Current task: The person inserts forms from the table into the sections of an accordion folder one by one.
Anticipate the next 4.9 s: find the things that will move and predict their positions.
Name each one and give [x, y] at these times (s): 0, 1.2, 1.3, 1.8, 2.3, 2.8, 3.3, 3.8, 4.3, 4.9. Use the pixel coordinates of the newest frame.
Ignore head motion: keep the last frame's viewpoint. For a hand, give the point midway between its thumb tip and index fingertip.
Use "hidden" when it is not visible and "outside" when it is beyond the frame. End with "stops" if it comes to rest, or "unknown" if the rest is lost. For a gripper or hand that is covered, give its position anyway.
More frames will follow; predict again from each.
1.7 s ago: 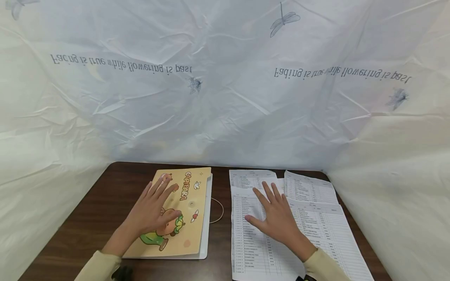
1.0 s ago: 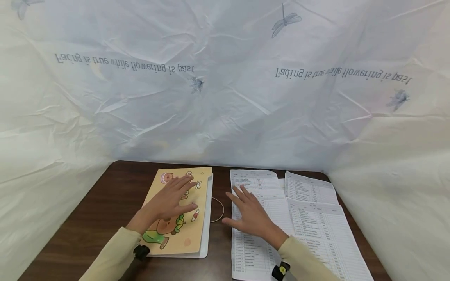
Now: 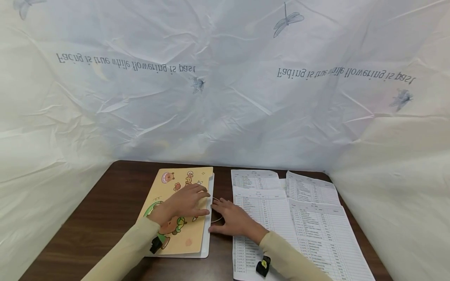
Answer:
yellow cartoon accordion folder: [176, 209] [177, 209] [176, 209] [173, 208] [170, 208] [168, 208] stops
left hand: [210, 206] [210, 206] [209, 204] [200, 196] [195, 186] [185, 185] [177, 184] [172, 182] [169, 182] [168, 181]

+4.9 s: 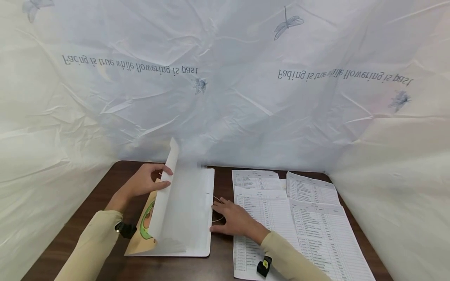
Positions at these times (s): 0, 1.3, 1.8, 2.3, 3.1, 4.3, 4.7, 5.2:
white printed form: [266, 230] [266, 230] [266, 230] [266, 230] [267, 232] [269, 225] [270, 212] [263, 196]
right hand: [211, 220] [303, 212] [307, 221] [298, 228] [296, 233] [299, 224] [300, 212] [295, 198]

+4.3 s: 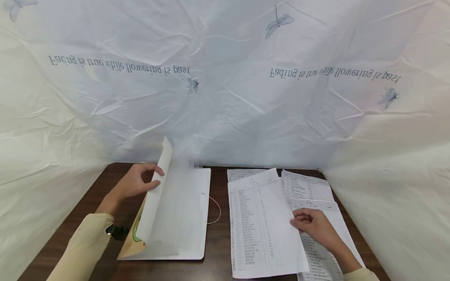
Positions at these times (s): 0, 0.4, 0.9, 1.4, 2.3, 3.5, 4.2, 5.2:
white printed form: [264, 223] [264, 211] [257, 195] [244, 179] [210, 175] [191, 189] [180, 190] [175, 191]
right hand: [293, 221] [294, 210] [289, 196] [278, 181] [243, 171] [218, 174] [202, 179] [196, 179]

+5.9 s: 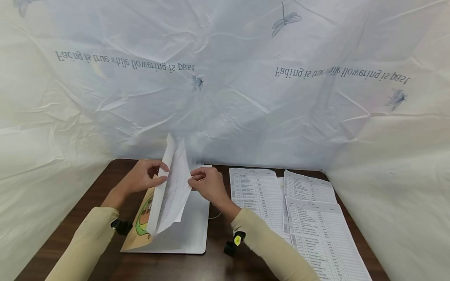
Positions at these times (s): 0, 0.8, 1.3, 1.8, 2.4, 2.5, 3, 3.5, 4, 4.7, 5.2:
right hand: [189, 179] [185, 188] [183, 188] [180, 187] [179, 190] [180, 190] [176, 192] [195, 179] [241, 180] [310, 201] [338, 220]

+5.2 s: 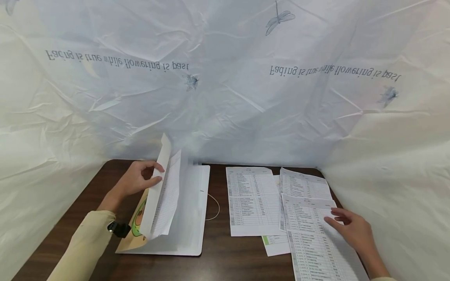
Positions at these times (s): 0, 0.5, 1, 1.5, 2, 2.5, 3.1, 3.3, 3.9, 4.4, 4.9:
white printed form: [321, 240] [321, 240] [321, 240] [323, 241] [324, 238] [321, 227] [295, 200] [288, 193] [262, 184] [244, 182] [229, 179]
right hand: [333, 216] [347, 230] [348, 239] [350, 243] [354, 239] [356, 217] [328, 193] [322, 189] [296, 182] [277, 177] [260, 174]

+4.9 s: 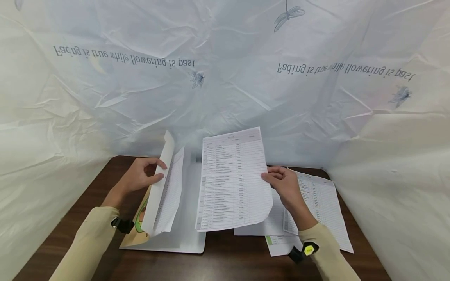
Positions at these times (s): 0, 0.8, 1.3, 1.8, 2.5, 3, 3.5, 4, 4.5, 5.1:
white printed form: [233, 179] [215, 181] [208, 183] [201, 185] [193, 190] [185, 192] [180, 192] [177, 193] stops
right hand: [265, 174] [246, 174] [239, 175] [230, 176] [218, 180] [208, 183] [200, 184] [192, 187] [193, 186] [186, 189]

